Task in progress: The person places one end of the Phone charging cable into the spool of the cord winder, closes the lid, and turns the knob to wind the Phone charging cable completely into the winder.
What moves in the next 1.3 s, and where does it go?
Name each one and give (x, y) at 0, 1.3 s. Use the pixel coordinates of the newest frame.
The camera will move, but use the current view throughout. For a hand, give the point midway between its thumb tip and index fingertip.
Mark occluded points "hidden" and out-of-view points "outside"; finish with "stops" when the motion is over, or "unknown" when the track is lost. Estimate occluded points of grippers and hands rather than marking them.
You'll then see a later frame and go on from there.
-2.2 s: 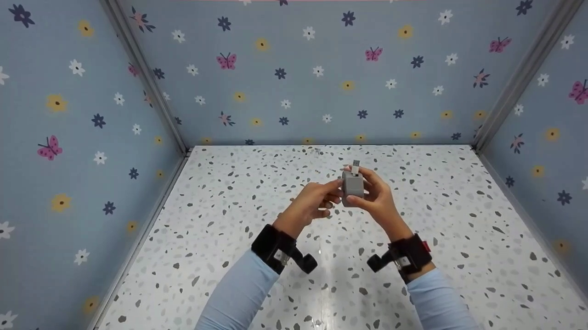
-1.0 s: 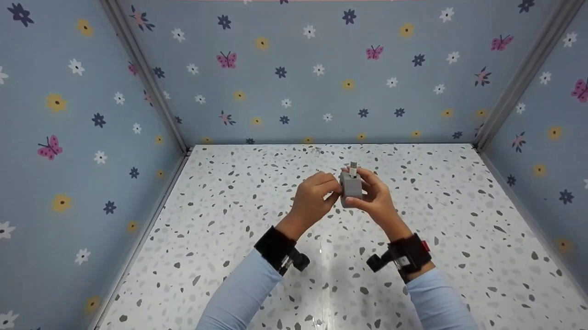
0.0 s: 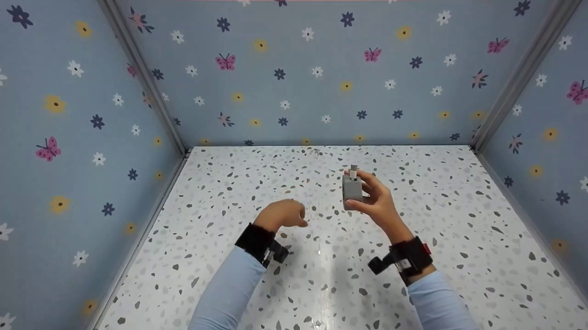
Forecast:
gray cord winder: (353, 192) (329, 229)
white phone charging cable: (353, 172) (318, 220)
left hand: (300, 215) (288, 225)
right hand: (342, 183) (319, 224)

